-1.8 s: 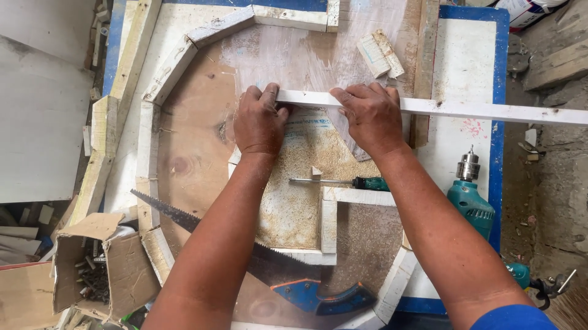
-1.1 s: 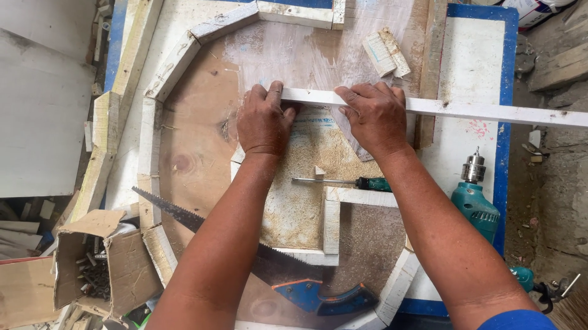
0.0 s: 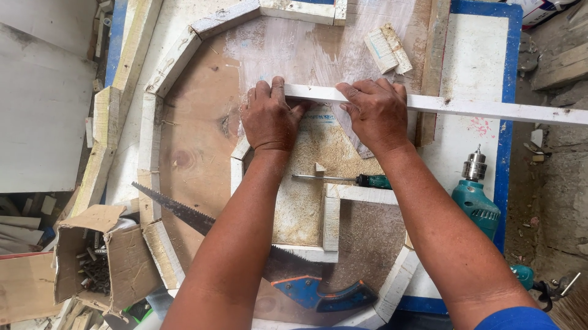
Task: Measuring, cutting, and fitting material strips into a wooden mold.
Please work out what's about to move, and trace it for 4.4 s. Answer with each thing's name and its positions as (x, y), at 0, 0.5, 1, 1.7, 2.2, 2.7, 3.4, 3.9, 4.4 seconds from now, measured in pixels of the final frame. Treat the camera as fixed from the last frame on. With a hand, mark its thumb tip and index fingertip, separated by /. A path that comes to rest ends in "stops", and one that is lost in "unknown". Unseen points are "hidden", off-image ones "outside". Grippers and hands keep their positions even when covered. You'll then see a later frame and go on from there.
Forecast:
long white wooden strip: (435, 105) (437, 107) (435, 105) (439, 108) (462, 112) (463, 112) (455, 106) (440, 98) (453, 93)
hand saw with blue and orange handle: (274, 262) (274, 262) (274, 262) (274, 262) (279, 273) (307, 323) (462, 182) (369, 110) (356, 122)
left hand: (310, 105)/(277, 81) (308, 104)/(278, 81) (309, 105)/(278, 81) (314, 92)/(280, 84) (315, 97)/(290, 96) (315, 97)/(269, 84) (312, 91)/(312, 90) (296, 98)/(311, 92) (321, 91)/(319, 90)
right hand: (342, 104)/(340, 87) (342, 105)/(338, 89) (341, 103)/(337, 87) (342, 107)/(339, 91) outside/(305, 301) outside/(347, 324) (467, 282)/(468, 248) (388, 209)/(391, 172) (381, 227)/(389, 188)

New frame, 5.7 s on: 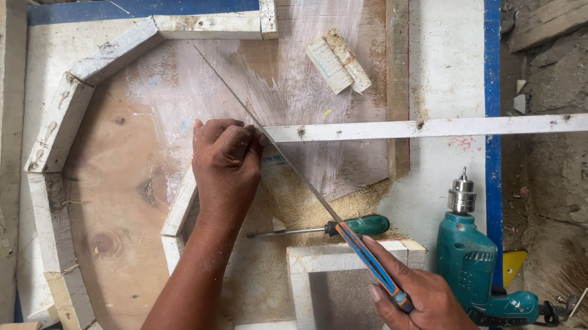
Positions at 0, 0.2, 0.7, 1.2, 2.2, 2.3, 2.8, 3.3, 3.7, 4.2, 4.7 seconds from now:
hand saw with blue and orange handle: (312, 190) (311, 188) (310, 188) (311, 188) (311, 189) (309, 187) (301, 177) (319, 195) (317, 195) (332, 216) (399, 226)
left hand: (258, 140)/(256, 145) (260, 138)/(257, 144) (258, 140)/(257, 146) (255, 140)/(260, 148) (251, 142)/(255, 151) (252, 141)/(258, 151) (250, 141)/(255, 152) (249, 140)/(248, 152) (248, 147)/(251, 151) (252, 139)/(244, 153) (231, 144)/(247, 138)
right hand: (373, 293)/(371, 236) (373, 294)/(371, 237) (372, 291)/(368, 237) (373, 290)/(372, 236) (371, 291)/(369, 232) (370, 287)/(366, 232) (355, 270)/(349, 218) (380, 295)/(375, 240) (376, 292)/(371, 240) (397, 321)/(388, 267) outside/(434, 329)

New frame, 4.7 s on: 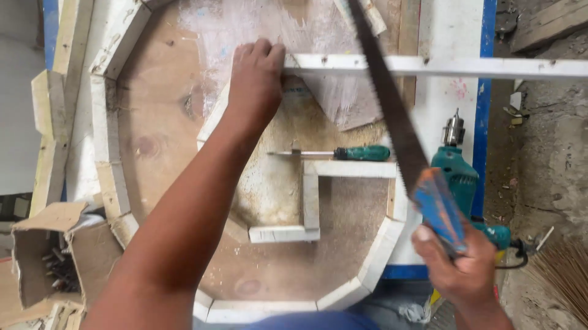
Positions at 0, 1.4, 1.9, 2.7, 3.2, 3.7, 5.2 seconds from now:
long white wooden strip: (430, 66) (229, 132) (237, 99) (139, 193) (158, 194) (157, 198) (156, 202)
hand saw with blue and orange handle: (401, 133) (478, 241) (474, 254) (423, 259) (373, 249) (384, 235) (333, 94)
small white wood block: (347, 16) (347, 16) (347, 16) (347, 16) (347, 16) (347, 16) (313, 224)
small stained wood block: (375, 19) (375, 19) (375, 19) (375, 19) (375, 19) (375, 19) (328, 238)
left hand: (265, 69)/(278, 66) (303, 220)/(279, 205) (266, 148)/(270, 137) (266, 189)/(245, 192) (274, 177)/(255, 176) (307, 185)/(279, 169) (314, 259)/(332, 239)
right hand: (421, 234)/(422, 225) outside outside outside outside/(408, 311) outside/(409, 299) (367, 184)/(366, 139)

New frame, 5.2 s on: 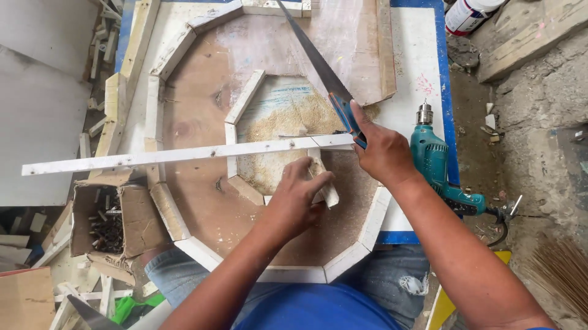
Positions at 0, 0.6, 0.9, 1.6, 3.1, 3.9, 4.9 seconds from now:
long white wooden strip: (193, 154) (199, 153) (199, 154) (204, 149) (198, 154) (195, 120) (213, 110)
hand saw with blue and orange handle: (326, 73) (336, 63) (335, 67) (336, 59) (338, 77) (336, 91) (346, 96)
small white wood block: (315, 176) (318, 163) (314, 162) (229, 127) (230, 136) stops
small stained wood block: (327, 188) (331, 161) (323, 163) stops
left hand: (317, 203)/(331, 182) (322, 175)/(343, 133) (317, 182)/(314, 124) (236, 135)/(216, 113) (331, 179)/(311, 170) (291, 153)/(291, 143) (308, 139)/(300, 140)
right hand: (357, 146)/(352, 103) (363, 146)/(366, 95) (363, 148)/(365, 96) (363, 138)/(366, 80) (356, 150)/(363, 102) (353, 169)/(369, 123) (355, 174)/(374, 131)

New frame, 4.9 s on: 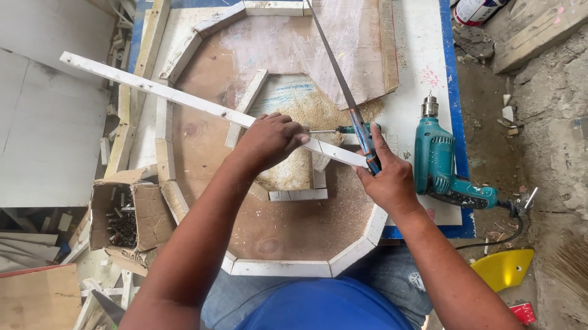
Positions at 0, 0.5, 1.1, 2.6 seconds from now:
hand saw with blue and orange handle: (345, 92) (381, 104) (335, 151) (348, 182)
left hand: (309, 136)/(302, 137) (313, 119)/(292, 142) (293, 132)/(300, 143) (305, 122)/(302, 141)
right hand: (357, 169)/(374, 125) (376, 182)/(395, 151) (352, 232)/(362, 199) (371, 254)/(375, 223)

